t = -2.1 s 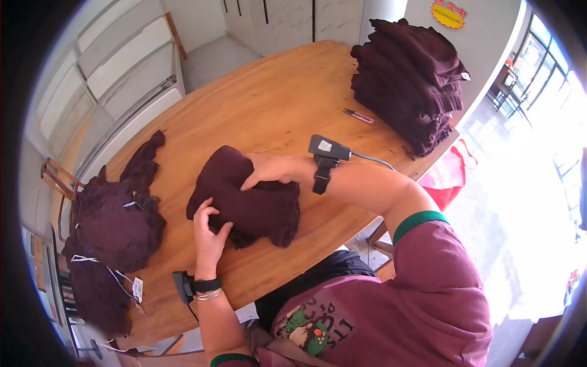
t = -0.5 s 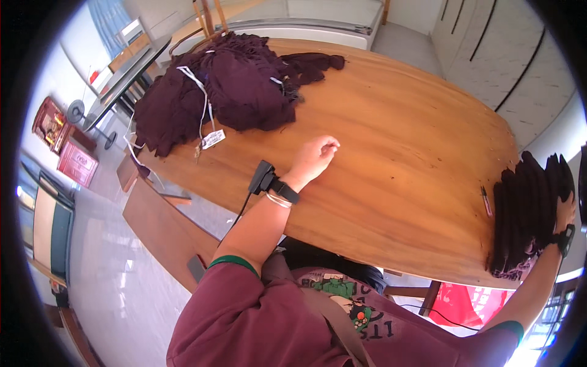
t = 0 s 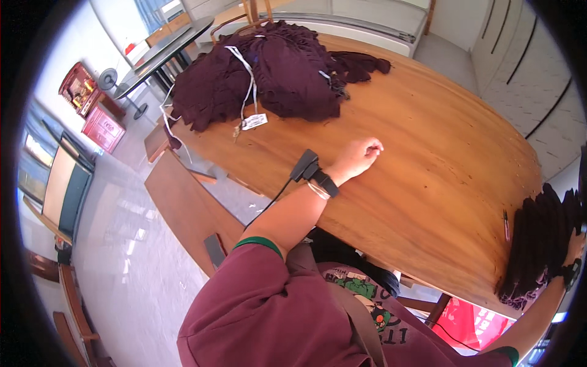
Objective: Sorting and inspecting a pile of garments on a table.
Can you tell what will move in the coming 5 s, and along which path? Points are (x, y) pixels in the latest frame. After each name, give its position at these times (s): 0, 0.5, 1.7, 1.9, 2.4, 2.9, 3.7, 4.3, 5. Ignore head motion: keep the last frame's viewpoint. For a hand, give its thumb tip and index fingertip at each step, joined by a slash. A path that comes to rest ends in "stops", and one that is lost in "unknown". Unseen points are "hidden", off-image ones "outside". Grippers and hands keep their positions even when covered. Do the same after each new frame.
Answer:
loose maroon knit sweater: hidden hidden hidden hidden (224, 81) (219, 43) (314, 52) (406, 56) (437, 161)
left hand: (373, 153)/(376, 151) (365, 150)/(367, 148) (355, 128)/(356, 125) (279, 99)/(280, 93) (218, 98)/(205, 96) (295, 34)/(298, 25) (243, 88)/(217, 73) outside (394, 137)/(412, 107)

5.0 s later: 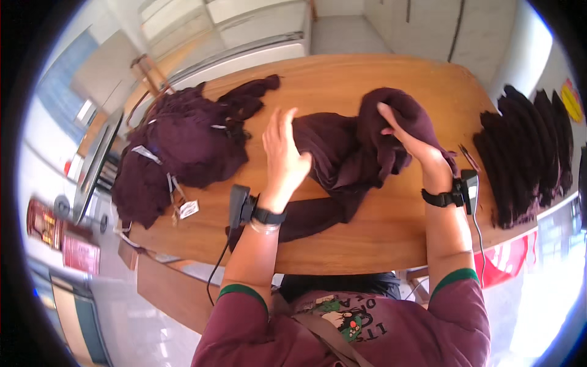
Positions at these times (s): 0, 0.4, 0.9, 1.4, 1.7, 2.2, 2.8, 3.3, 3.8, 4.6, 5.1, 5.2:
loose maroon knit sweater: (353, 151) (360, 157) (345, 153) (350, 157) (348, 159) (356, 150) (341, 162) (333, 157) (336, 149) (340, 149) (328, 150) (330, 147)
left hand: (301, 153)/(300, 116) (346, 161)/(348, 153) (266, 127)/(274, 120) (335, 156)/(321, 143) (340, 155)/(324, 139) (327, 148)/(322, 142) (290, 173)/(294, 151) (260, 143)/(261, 136) (256, 140)/(260, 141) (296, 166)/(290, 159) (223, 149)/(219, 141) (223, 148)/(219, 139)
right hand: (380, 109)/(381, 110) (370, 123)/(362, 122) (396, 120)/(391, 107) (370, 119)/(358, 114) (358, 129)/(351, 126) (427, 89)/(409, 82) (380, 140)/(410, 152) (330, 226)/(317, 207) (430, 90)/(431, 80) (333, 201)/(323, 183) (407, 107)/(404, 95) (416, 101)/(412, 88)

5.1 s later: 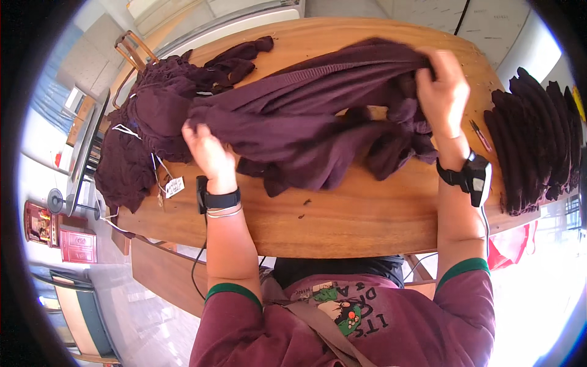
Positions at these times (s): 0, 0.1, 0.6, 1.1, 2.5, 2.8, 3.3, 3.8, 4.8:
loose maroon knit sweater: (326, 115) (329, 112) (344, 128) (352, 129) (352, 113) (368, 150) (367, 149) (378, 162) (375, 170)
left hand: (202, 120)/(197, 112) (202, 119)/(197, 109) (345, 223)/(366, 194) (257, 146)/(255, 117) (253, 112)/(257, 104) (279, 119)/(286, 104) (291, 122)/(300, 101) (301, 120)/(311, 112) (296, 129)/(294, 127)
right hand: (420, 70)/(417, 56) (431, 64)/(428, 49) (427, 64)/(425, 55) (420, 71)/(411, 59) (415, 54)/(405, 49) (365, 108)/(359, 86) (360, 98)/(354, 89) (340, 123)/(332, 97) (338, 135)/(338, 127)

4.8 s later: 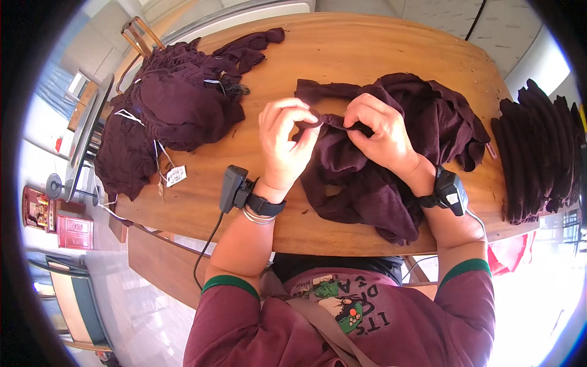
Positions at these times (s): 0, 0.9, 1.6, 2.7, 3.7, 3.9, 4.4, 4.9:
loose maroon knit sweater: (385, 170) (383, 163) (378, 160) (383, 170) (386, 166) (378, 167) (373, 156) (394, 165)
left hand: (308, 123)/(306, 121) (321, 127)/(312, 121) (317, 133)/(306, 127) (320, 140)/(315, 133) (335, 135)/(339, 133) (337, 138)/(339, 137) (343, 136)/(341, 133) (312, 117)/(318, 112)
right hand: (350, 132)/(351, 124) (340, 128)/(332, 119) (347, 112)/(347, 109) (337, 137)/(337, 130) (356, 107)/(357, 105) (347, 118)/(344, 123) (366, 104)/(365, 101) (355, 113)/(356, 107)

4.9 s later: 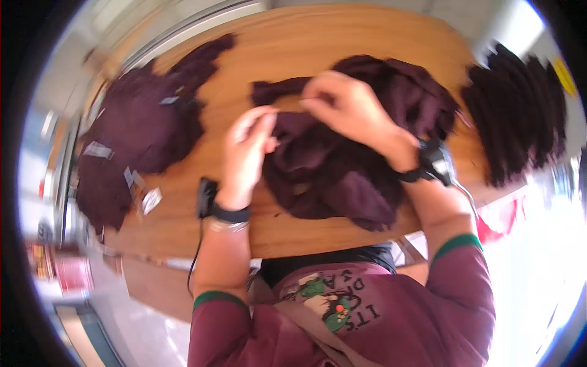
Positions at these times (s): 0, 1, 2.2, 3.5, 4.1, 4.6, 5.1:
loose maroon knit sweater: (358, 151) (352, 138) (347, 141) (322, 150) (336, 161) (317, 139) (320, 137)
left hand: (266, 118)/(272, 112) (262, 112)/(262, 110) (294, 129)/(277, 106) (233, 105)/(246, 104) (207, 103)/(222, 98) (244, 107)/(258, 94) (255, 118)/(268, 97)
right hand: (308, 105)/(309, 99) (460, 84)/(462, 77) (466, 94)/(471, 95) (270, 116)/(262, 119) (269, 165)/(271, 157) (276, 100)/(267, 99) (282, 101)/(270, 92)

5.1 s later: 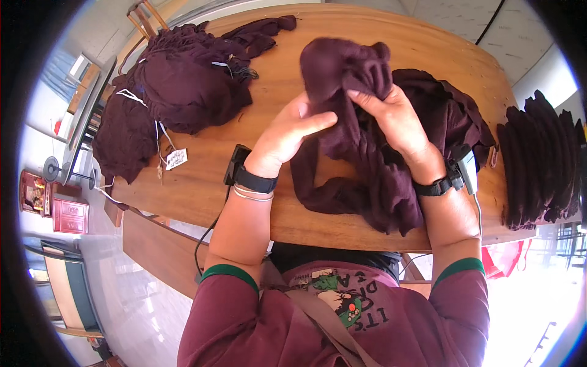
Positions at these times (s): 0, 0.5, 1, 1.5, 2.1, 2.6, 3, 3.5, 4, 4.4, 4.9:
loose maroon knit sweater: (376, 138) (366, 160) (374, 132) (366, 134) (365, 114) (376, 124) (366, 107) (375, 118) (361, 115) (391, 92) (385, 107)
left hand: (320, 102)/(334, 87) (267, 83)/(277, 73) (309, 96)/(319, 86) (295, 93)/(309, 88) (296, 89)/(305, 80) (322, 105)/(334, 94) (283, 78)/(294, 75) (316, 96)/(331, 87) (270, 80)/(280, 81) (368, 151)/(369, 148) (310, 100)/(334, 89)
right hand: (349, 94)/(338, 83) (320, 156)/(314, 136) (340, 96)/(331, 83) (335, 113)/(328, 93) (321, 143)/(317, 109) (342, 102)/(338, 79) (327, 155)/(325, 120) (349, 98)/(346, 75) (315, 151)/(309, 107) (357, 90)/(361, 68) (379, 73)/(384, 46)

